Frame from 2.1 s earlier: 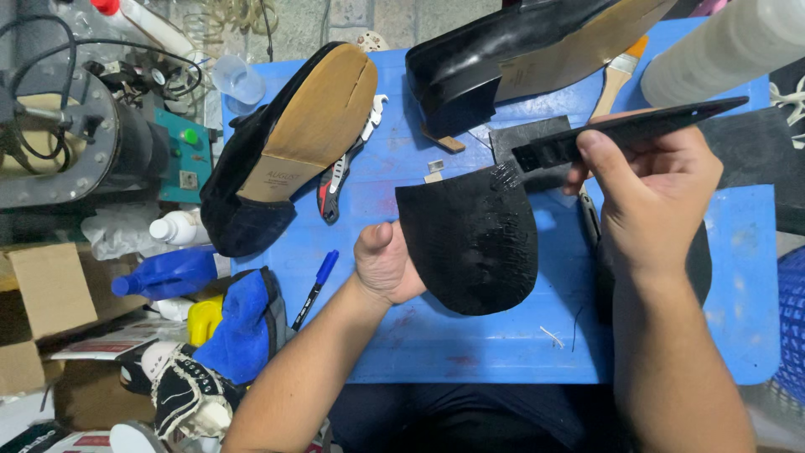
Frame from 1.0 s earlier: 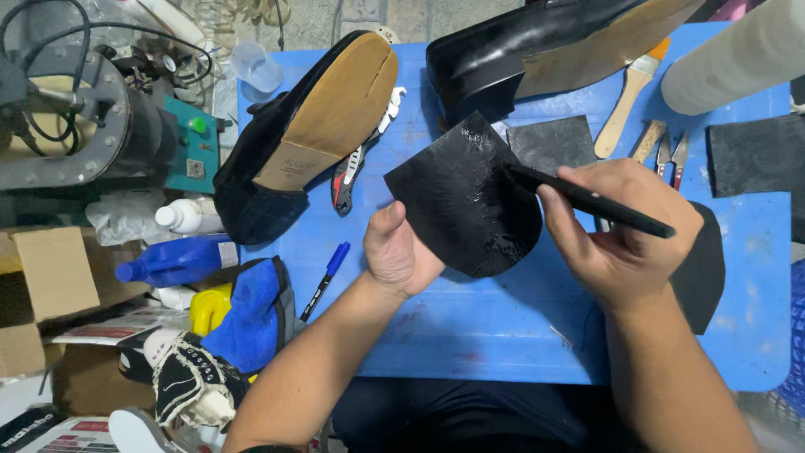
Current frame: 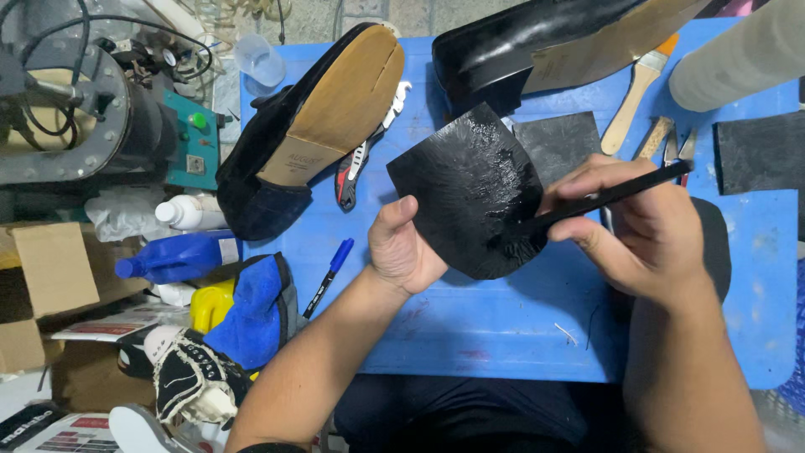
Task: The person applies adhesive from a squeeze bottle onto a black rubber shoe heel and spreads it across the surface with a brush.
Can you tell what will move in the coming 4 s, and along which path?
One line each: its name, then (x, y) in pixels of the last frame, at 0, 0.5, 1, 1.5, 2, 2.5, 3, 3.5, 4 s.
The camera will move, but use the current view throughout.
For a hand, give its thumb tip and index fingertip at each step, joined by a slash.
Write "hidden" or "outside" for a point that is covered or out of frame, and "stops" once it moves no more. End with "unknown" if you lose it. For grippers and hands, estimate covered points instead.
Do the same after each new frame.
black rubber heel piece: (470, 191) (480, 205) (503, 227) (497, 222) (496, 229) (492, 234) (495, 234) (482, 224) (486, 227)
black glue brush: (591, 203) (554, 211) (577, 201) (571, 200) (577, 230) (558, 241) (562, 236) (734, 199) (756, 163)
left hand: (408, 200)/(465, 167) (434, 208)/(487, 183) (428, 214)/(506, 199) (417, 195)/(495, 183) (428, 189)/(492, 186) (427, 180)/(495, 186) (431, 185)/(497, 190) (423, 173)/(485, 177) (444, 174)/(476, 186)
right hand: (554, 232)/(570, 189) (520, 229)/(538, 200) (542, 210)/(568, 185) (536, 228)/(549, 198) (561, 264)/(566, 230) (545, 279)/(543, 240) (553, 270)/(552, 230) (752, 213)/(775, 201) (804, 151)/(799, 150)

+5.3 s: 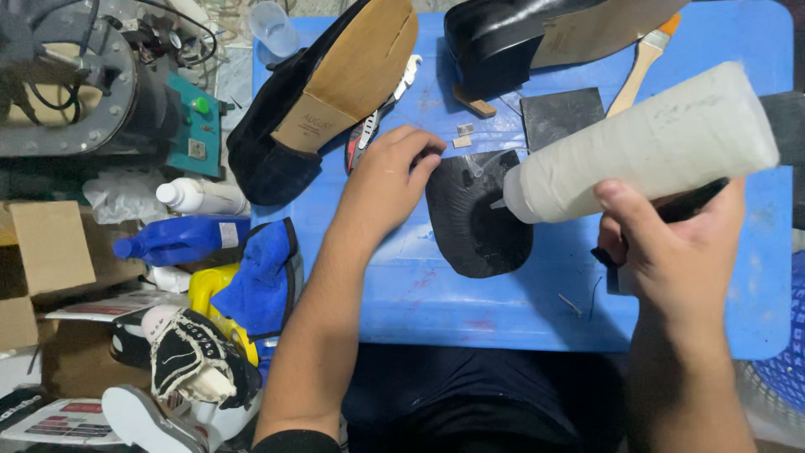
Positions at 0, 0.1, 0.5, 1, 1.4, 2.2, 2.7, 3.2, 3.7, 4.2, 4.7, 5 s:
black glue brush: (667, 216) (664, 212) (638, 231) (669, 212) (635, 231) (726, 124) (717, 133) (602, 155) (570, 184) (499, 244) (537, 195) (508, 254)
translucent white squeeze bottle: (642, 148) (630, 149) (608, 169) (643, 140) (635, 152) outside (757, 36) (730, 55) stops
left hand: (436, 161)/(440, 148) (433, 161)/(439, 147) (426, 162)/(438, 146) (428, 162)/(439, 149) (425, 157)/(440, 142) (439, 156)/(444, 141) (441, 161)/(444, 145) (450, 169)/(448, 149) (459, 181)/(451, 156) stops
right hand: (610, 184)/(662, 146) (586, 182)/(655, 144) (564, 210)/(613, 168) (597, 183)/(674, 140) (661, 164)/(626, 164) outside/(764, 23) (793, 59)/(713, 55) (653, 132)/(600, 141) (542, 195)/(566, 176) (517, 264)/(493, 227) (522, 205)/(524, 181) (508, 270)/(500, 248)

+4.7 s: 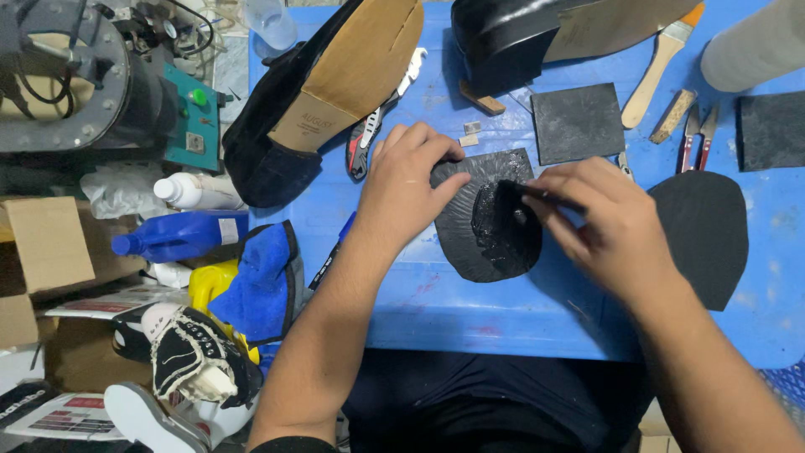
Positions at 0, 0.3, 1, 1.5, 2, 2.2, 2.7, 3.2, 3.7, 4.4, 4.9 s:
black glue brush: (547, 200) (515, 261) (517, 220) (523, 261) (543, 177) (534, 191) (537, 175) (522, 230) (520, 246) (530, 220) (513, 186)
left hand: (465, 183)/(457, 161) (464, 184)/(455, 162) (467, 183)/(459, 161) (464, 182)/(456, 162) (466, 183)/(458, 161) (465, 182)/(458, 161) (459, 179)/(452, 163) (453, 176)/(454, 164) (434, 175)/(454, 164) stops
right hand: (531, 210)/(534, 185) (515, 277)/(508, 254) (512, 244)/(511, 227) (521, 276)/(517, 262) (531, 202)/(534, 182) (531, 202)/(531, 179) (520, 186)/(525, 174) (508, 237)/(500, 211) (516, 263)/(505, 247) (529, 243)/(518, 227) (510, 210)/(503, 192)

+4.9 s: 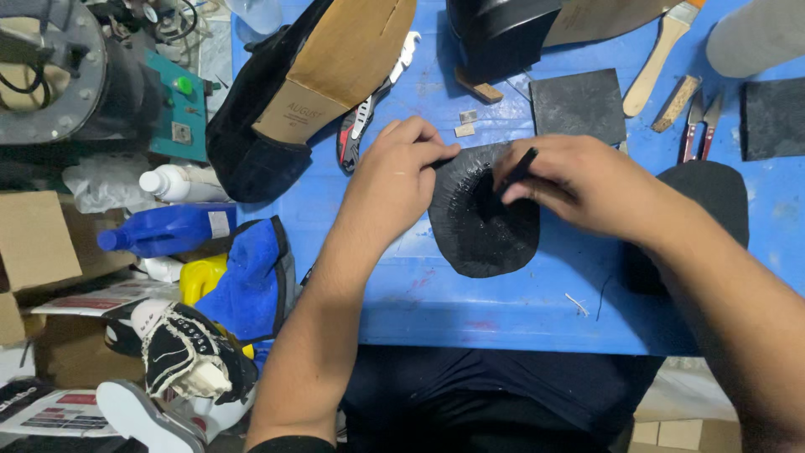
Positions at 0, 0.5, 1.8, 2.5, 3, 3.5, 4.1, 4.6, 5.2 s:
black glue brush: (513, 177) (555, 178) (490, 223) (530, 182) (503, 236) (530, 199) (523, 196) (540, 217) (564, 159)
right hand: (510, 203)/(503, 184) (538, 194)/(547, 182) (488, 224)/(496, 208) (515, 206)/(514, 185) (500, 253)/(498, 234) (511, 224)/(510, 203) (515, 224)/(517, 206) (534, 234)/(531, 215) (544, 174)/(556, 166)

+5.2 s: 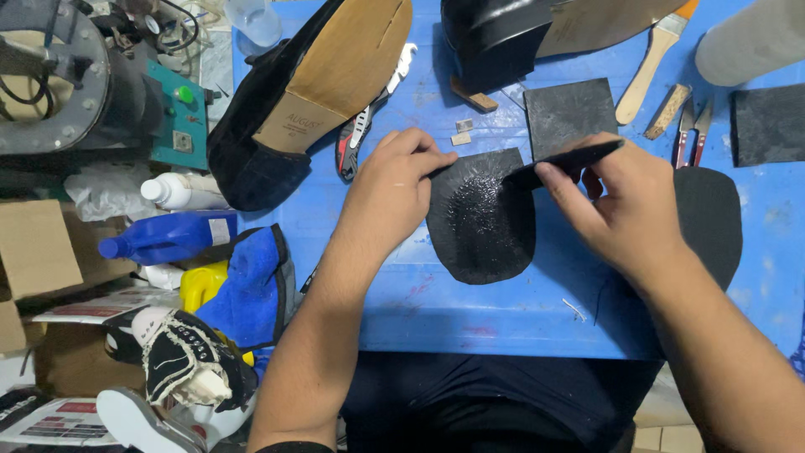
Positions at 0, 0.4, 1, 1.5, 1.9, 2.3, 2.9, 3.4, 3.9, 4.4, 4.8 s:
black glue brush: (562, 165) (493, 255) (494, 243) (501, 230) (541, 224) (522, 269) (482, 191) (481, 241) (534, 178) (494, 182) (660, 145)
left hand: (422, 177)/(454, 157) (420, 174)/(452, 157) (423, 173)/(451, 160) (423, 175)/(451, 161) (427, 173)/(451, 161) (427, 172)/(452, 160) (422, 177)/(451, 159) (417, 179)/(448, 160) (424, 176)/(451, 159) (431, 176)/(451, 158) (461, 230)/(447, 141)
right hand: (543, 179)/(554, 172) (479, 242)/(493, 235) (474, 249)/(484, 236) (508, 245)/(506, 226) (541, 233)/(532, 207) (514, 291)/(510, 272) (471, 216)/(474, 198) (483, 258)/(493, 243) (523, 198)/(525, 182) (488, 191)/(494, 184) (633, 151)/(646, 143)

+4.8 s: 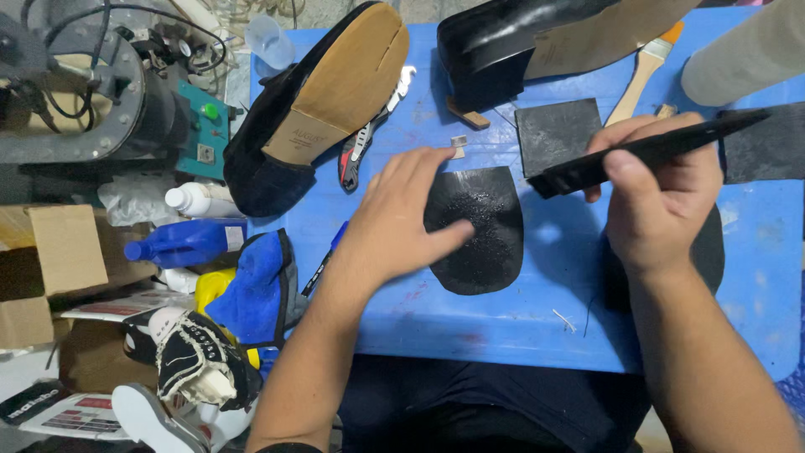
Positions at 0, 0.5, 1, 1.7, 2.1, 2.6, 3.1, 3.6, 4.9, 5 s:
black rubber heel piece: (474, 229) (468, 242) (482, 235) (479, 269) (505, 212) (493, 130) (485, 127) (505, 130) (505, 137) (506, 139)
black glue brush: (642, 154) (652, 160) (631, 157) (651, 153) (723, 145) (598, 181) (594, 186) (608, 189) (602, 203) (603, 204)
left hand: (459, 232)/(447, 149) (471, 312)/(486, 208) (475, 213)/(457, 156) (479, 243)/(482, 229) (424, 174)/(474, 156) (400, 169)/(459, 104) (414, 204)/(417, 86) (426, 188)/(428, 87) (494, 208)/(414, 93) (494, 209)/(416, 96)
right hand: (617, 158)/(630, 152) (629, 163)/(670, 128) (642, 136)/(617, 126) (691, 120)/(642, 126) (760, 105)/(706, 114) (605, 138)/(558, 126) (565, 177)/(553, 151) (575, 175)/(571, 157) (564, 203)/(559, 188) (564, 205)/(560, 192)

